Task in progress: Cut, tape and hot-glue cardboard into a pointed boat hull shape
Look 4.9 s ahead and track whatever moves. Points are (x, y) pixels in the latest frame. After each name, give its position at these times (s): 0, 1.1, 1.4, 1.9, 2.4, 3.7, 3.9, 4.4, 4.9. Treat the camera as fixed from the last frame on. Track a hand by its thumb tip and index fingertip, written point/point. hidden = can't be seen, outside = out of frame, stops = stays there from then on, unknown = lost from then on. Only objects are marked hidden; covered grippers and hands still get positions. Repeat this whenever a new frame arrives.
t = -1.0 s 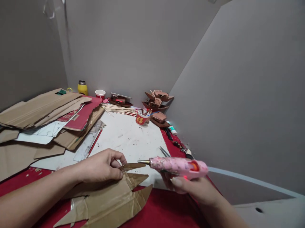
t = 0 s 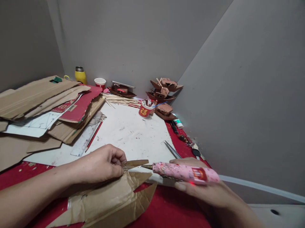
pink hot glue gun: (183, 174) (189, 175) (190, 176) (189, 179) (188, 182) (182, 169) (182, 167) (178, 167) (172, 163)
pointed cardboard hull cutout: (107, 201) (116, 201) (116, 202) (118, 200) (120, 201) (118, 194) (119, 194) (118, 195) (119, 193)
left hand: (124, 173)/(126, 175) (138, 178)/(132, 175) (140, 178)/(132, 175) (140, 175)/(132, 172) (142, 176)/(134, 174) (121, 162)/(130, 157) (121, 162)/(130, 157) (123, 162)/(131, 161) (123, 158)/(129, 150)
right hand: (172, 185)/(155, 173) (172, 185)/(155, 172) (173, 185)/(155, 174) (171, 187)/(172, 191) (169, 192)/(171, 192) unknown

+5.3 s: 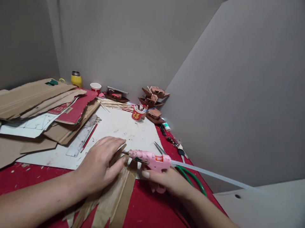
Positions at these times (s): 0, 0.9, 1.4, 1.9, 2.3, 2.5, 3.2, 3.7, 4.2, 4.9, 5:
pink hot glue gun: (152, 161) (144, 169) (144, 164) (155, 159) (158, 156) (154, 162) (149, 160) (149, 159) (145, 165) stops
pointed cardboard hull cutout: (114, 193) (119, 189) (119, 189) (119, 189) (114, 187) (112, 185) (112, 182) (114, 182) (112, 185) (112, 187) (111, 188)
right hand: (141, 173)/(133, 161) (135, 178)/(139, 177) (137, 169)/(139, 168) (144, 164)/(139, 161) (146, 159)/(136, 147) (143, 167)/(131, 153) (138, 163)/(130, 150) (137, 162)/(130, 150) (135, 171)/(127, 156) (135, 173)/(127, 158) (135, 173)/(127, 158)

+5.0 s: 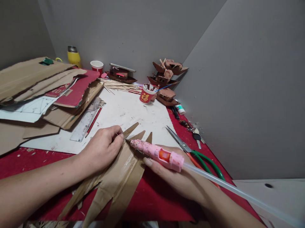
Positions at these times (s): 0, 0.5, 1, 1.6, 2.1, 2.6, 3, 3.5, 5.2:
pink hot glue gun: (156, 153) (154, 155) (157, 151) (159, 149) (162, 146) (163, 146) (162, 150) (164, 148) hidden
pointed cardboard hull cutout: (118, 174) (118, 174) (125, 172) (128, 175) (129, 176) (129, 176) (130, 176) (129, 178) (128, 173)
left hand: (123, 135)/(122, 146) (123, 136)/(121, 146) (122, 138)/(120, 147) (126, 138)/(120, 148) (125, 140)/(122, 149) (126, 141)/(122, 149) (125, 140)/(122, 148) (126, 142)/(122, 150) (120, 139)/(116, 147)
right hand: (145, 160)/(135, 144) (143, 161)/(133, 146) (146, 155)/(137, 145) (146, 153)/(136, 139) (148, 150)/(141, 136) (149, 150)/(142, 135) (147, 154)/(139, 140) (149, 152)/(141, 137) unknown

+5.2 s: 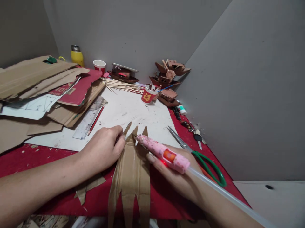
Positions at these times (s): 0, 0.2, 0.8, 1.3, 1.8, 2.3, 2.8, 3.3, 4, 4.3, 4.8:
pink hot glue gun: hidden hidden hidden (160, 157) (168, 128) (174, 132) stops
pointed cardboard hull cutout: (130, 171) (131, 171) (130, 173) (131, 171) (133, 166) (140, 183) (143, 183) (143, 182) (144, 183) (144, 180) (141, 188)
left hand: (122, 138)/(118, 145) (122, 138)/(119, 146) (123, 138)/(119, 146) (122, 136)/(119, 144) (123, 130)/(117, 138) (133, 139)/(126, 148) (134, 143)/(128, 152) (135, 145)/(129, 153) (136, 145)/(131, 153) (136, 142)/(129, 151) (136, 141)/(135, 146)

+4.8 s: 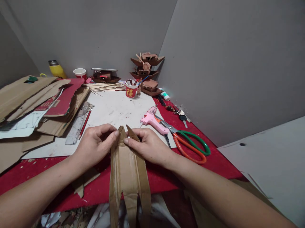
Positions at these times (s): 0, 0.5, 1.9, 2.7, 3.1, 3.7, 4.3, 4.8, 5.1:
pointed cardboard hull cutout: (128, 172) (131, 175) (134, 177) (131, 170) (130, 165) (131, 168) (123, 181) (139, 174) (185, 165)
left hand: (118, 134)/(119, 139) (121, 137)/(122, 142) (109, 121)/(107, 131) (107, 117)/(108, 131) (113, 124)/(110, 117) (113, 123)/(108, 114) (121, 134)/(114, 113) (100, 113)/(99, 111) (95, 112)/(95, 125)
right hand: (125, 141)/(124, 146) (125, 140)/(125, 147) (126, 139)/(131, 148) (128, 138)/(125, 140) (129, 135)/(127, 137) (127, 139)/(125, 138) (124, 147)/(123, 149) (140, 132)/(136, 127) (154, 120)/(152, 124)

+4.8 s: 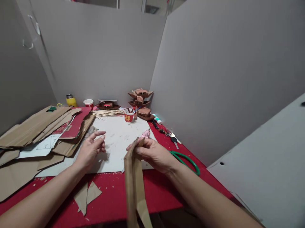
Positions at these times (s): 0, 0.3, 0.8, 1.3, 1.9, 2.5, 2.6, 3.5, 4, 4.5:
pointed cardboard hull cutout: (134, 184) (163, 174) (163, 172) (139, 177) (120, 177) (118, 180) (118, 180) (118, 181) (120, 180) (123, 186)
left hand: (107, 137)/(105, 134) (103, 135)/(102, 146) (112, 144)/(112, 146) (111, 142)/(113, 144) (121, 159)/(120, 149) (119, 158)/(118, 146) (119, 158)/(118, 146) (118, 159)/(118, 146) (118, 160)/(118, 147) (120, 154)/(118, 150)
right hand: (135, 151)/(133, 148) (142, 142)/(143, 145) (140, 134)/(136, 145) (125, 147)/(125, 146) (124, 151)/(120, 151) (129, 158)/(123, 161) (129, 158)/(123, 162) (130, 165)/(128, 167) (129, 162)/(126, 165) (127, 156)/(133, 166)

